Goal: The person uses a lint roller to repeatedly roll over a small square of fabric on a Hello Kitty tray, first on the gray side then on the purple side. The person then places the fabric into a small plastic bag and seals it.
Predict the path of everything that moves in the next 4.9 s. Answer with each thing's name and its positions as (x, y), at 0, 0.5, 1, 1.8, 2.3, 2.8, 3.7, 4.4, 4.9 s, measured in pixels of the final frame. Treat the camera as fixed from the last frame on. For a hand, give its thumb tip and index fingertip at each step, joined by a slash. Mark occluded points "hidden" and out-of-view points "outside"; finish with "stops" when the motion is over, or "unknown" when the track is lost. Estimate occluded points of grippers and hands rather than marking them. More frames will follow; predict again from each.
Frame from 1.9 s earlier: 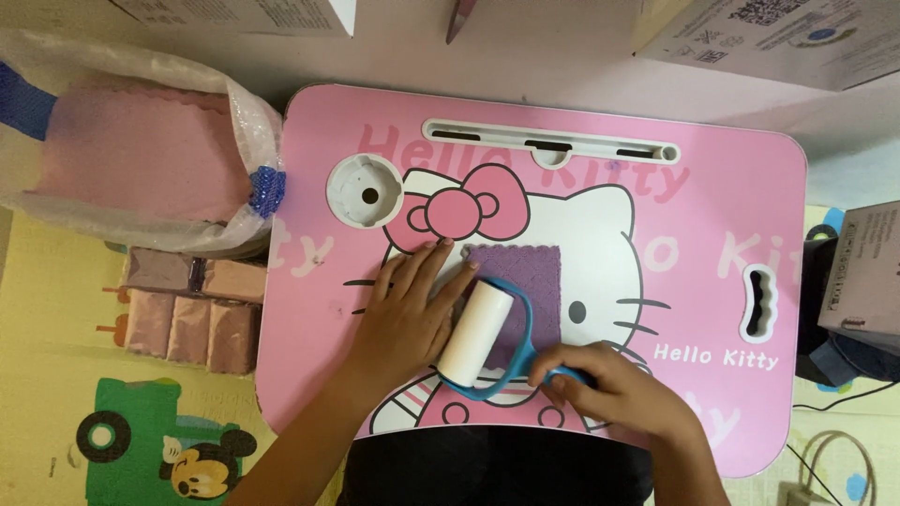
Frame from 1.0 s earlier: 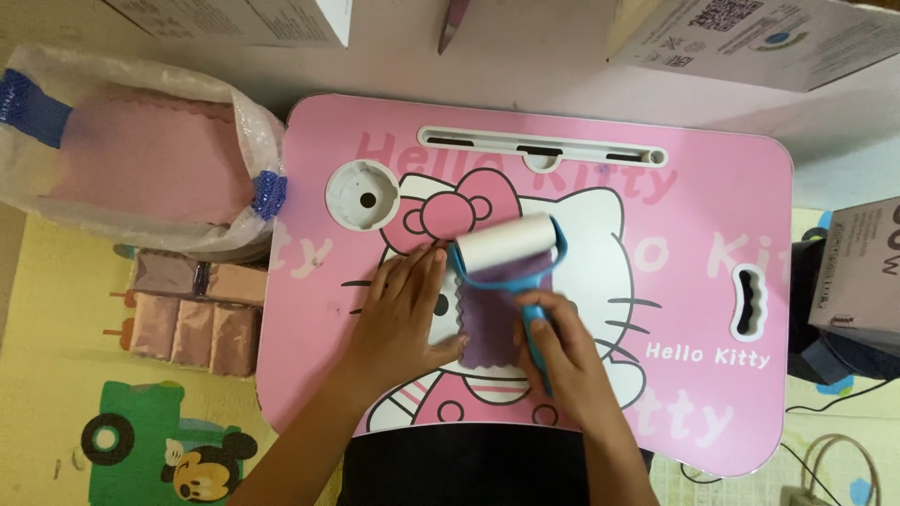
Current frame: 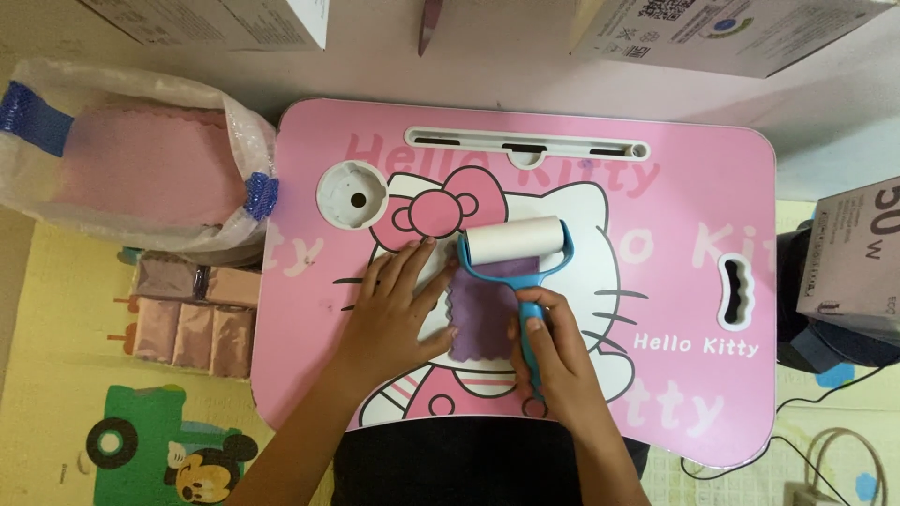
blue-handled lint roller: (515, 240) (541, 363) (668, 292) (658, 296) (554, 352) (464, 273) (526, 276) (544, 335) (460, 260)
left hand: (454, 326)/(457, 267) (470, 316)/(481, 278) (500, 283)/(527, 283) (449, 302)/(451, 306) (445, 328)/(455, 293) (397, 322)/(413, 284) (430, 328)/(453, 303) (431, 331)/(455, 300) (410, 315)/(418, 274)
right hand: (531, 318)/(514, 296) (574, 458)/(557, 447) (671, 391)/(663, 367) (658, 390)/(651, 368) (607, 444)/(590, 431) (504, 340)/(487, 334) (531, 363)/(524, 333) (598, 414)/(580, 408) (516, 319)/(496, 314)

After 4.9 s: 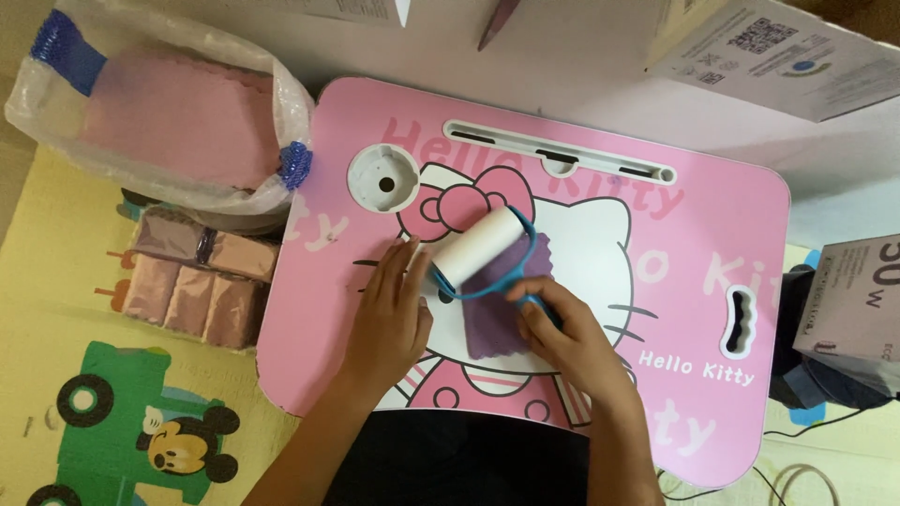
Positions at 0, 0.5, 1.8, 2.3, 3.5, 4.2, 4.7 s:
blue-handled lint roller: (478, 246) (545, 351) (494, 267) (520, 322) (541, 356) (482, 257) (531, 353)
left hand: (421, 295)/(436, 255) (423, 305)/(461, 274) (413, 297)/(428, 252) (428, 311)/(464, 276) (427, 308)/(459, 276) (415, 296)/(435, 255) (436, 310)/(462, 280)
right hand: (526, 310)/(507, 303) (570, 446)/(557, 427) (543, 334)/(522, 327) (565, 395)/(552, 393) (579, 444)/(562, 432) (522, 327)/(501, 314) (547, 452)/(535, 428)

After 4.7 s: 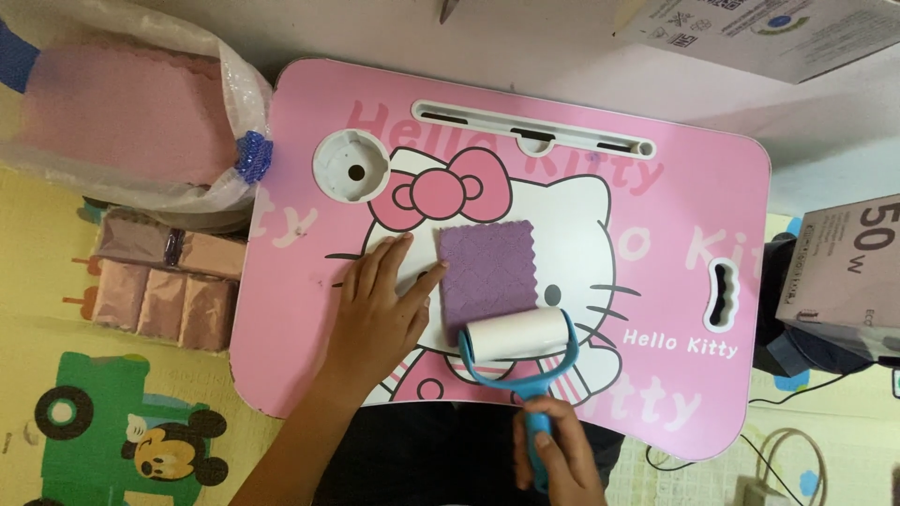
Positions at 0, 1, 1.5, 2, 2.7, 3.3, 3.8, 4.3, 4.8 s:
blue-handled lint roller: (517, 335) (526, 341) (461, 230) (507, 319) (517, 232) (555, 378) outside hidden outside
left hand: (418, 296)/(443, 265) (418, 299)/(441, 265) (401, 292)/(408, 243) (405, 301)/(440, 270) (406, 303)/(438, 274) (409, 311)/(442, 281) (413, 299)/(448, 269) (414, 289)/(447, 258) (412, 288)/(445, 257)
right hand: (536, 431)/(523, 408) (559, 433)/(542, 414) (501, 300)/(479, 284) (544, 403)/(527, 391) (524, 311)/(509, 286) (594, 492)/(581, 444) outside outside outside

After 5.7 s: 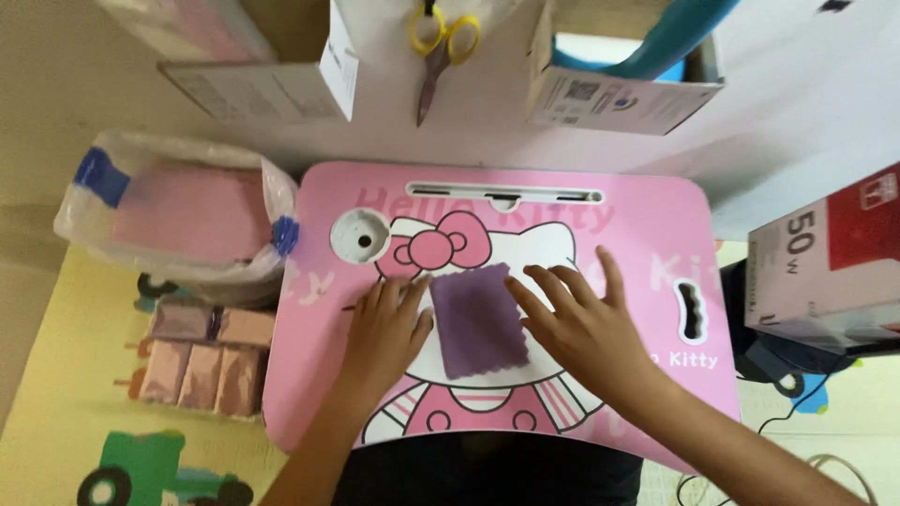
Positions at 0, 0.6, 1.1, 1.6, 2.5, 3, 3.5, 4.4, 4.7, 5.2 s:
blue-handled lint roller: (619, 53) (619, 53) (619, 53) (619, 53) (619, 53) (619, 53) (619, 53) (591, 6) (591, 4) outside
left hand: (428, 311)/(429, 280) (428, 294)/(429, 289) (431, 307)/(434, 296) (429, 338)/(434, 333) (426, 355)/(435, 351) (427, 361)/(435, 352) (406, 346)/(424, 329) (449, 322)/(448, 279) stops
right hand: (529, 310)/(510, 280) (487, 292)/(493, 256) (500, 306)/(503, 292) (505, 343)/(501, 334) (510, 353)/(497, 349) (514, 357)/(499, 350) (503, 392)/(477, 371) outside/(646, 19) (707, 15)/(702, 35) (811, 96)/(894, 76)

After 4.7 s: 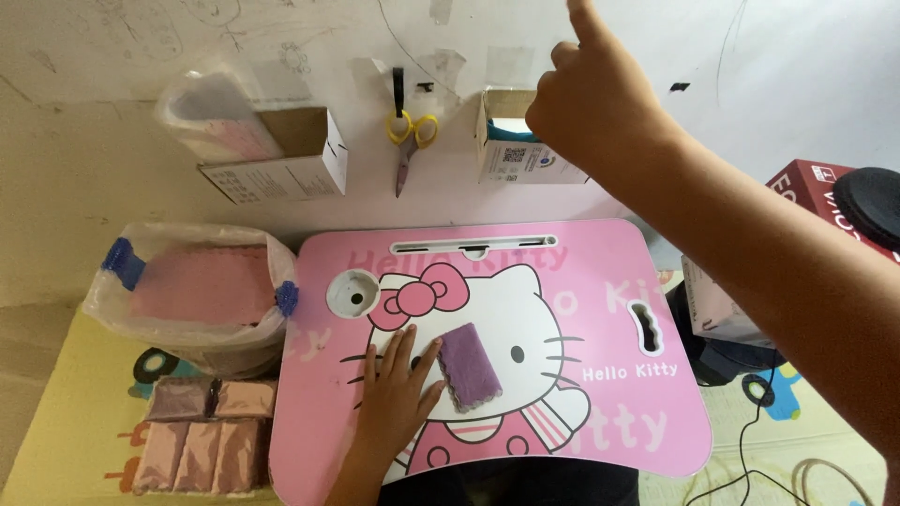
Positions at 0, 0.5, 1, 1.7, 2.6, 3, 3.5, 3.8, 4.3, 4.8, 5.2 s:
blue-handled lint roller: (512, 128) (596, 98) (524, 390) (488, 370) (481, 345) (440, 333) (459, 339) (447, 336) (449, 336) (495, 387) (477, 338)
left hand: (442, 380)/(438, 339) (445, 383)/(440, 340) (444, 383)/(440, 341) (416, 381)/(438, 341) (421, 376)/(438, 341) (421, 379)/(437, 349) (419, 373)/(438, 340) (420, 375)/(435, 344) (418, 374)/(435, 336) (407, 373)/(432, 334) (410, 376)/(438, 338)
right hand: (597, 122)/(597, 135) (675, 170)/(722, 153) (593, 461)/(582, 425) (562, 418)/(546, 393) (560, 367)/(536, 352) (511, 364)/(488, 346) (532, 369)/(510, 351) (519, 365)/(500, 347) (515, 370)/(498, 354) (555, 469)/(549, 435) (514, 420)/(504, 402)

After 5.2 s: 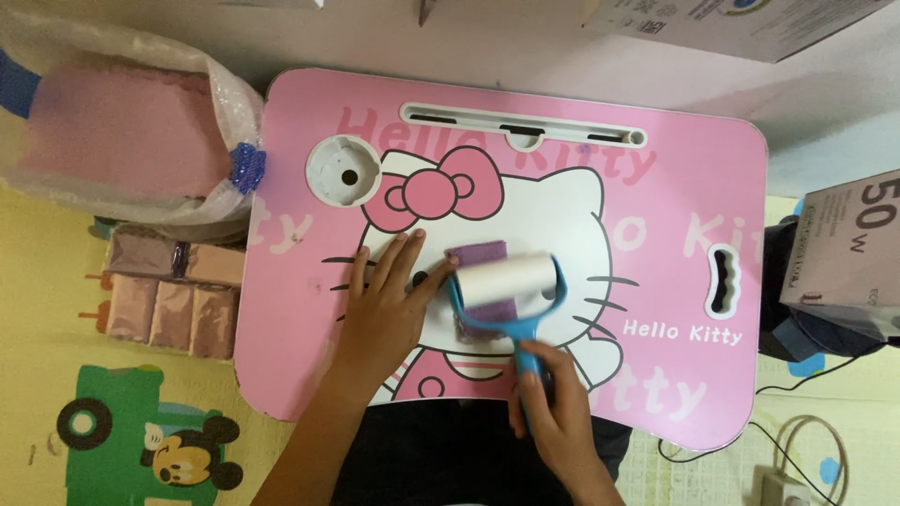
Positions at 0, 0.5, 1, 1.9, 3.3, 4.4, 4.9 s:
blue-handled lint roller: (506, 280) (520, 330) (467, 277) (487, 284) (523, 261) (471, 273) (491, 282)
right hand: (528, 374)/(521, 349) (558, 428)/(548, 403) (549, 314)/(522, 308) (574, 318)/(549, 314) (531, 357)/(525, 324) (558, 309)/(529, 303) (578, 319)/(548, 311)

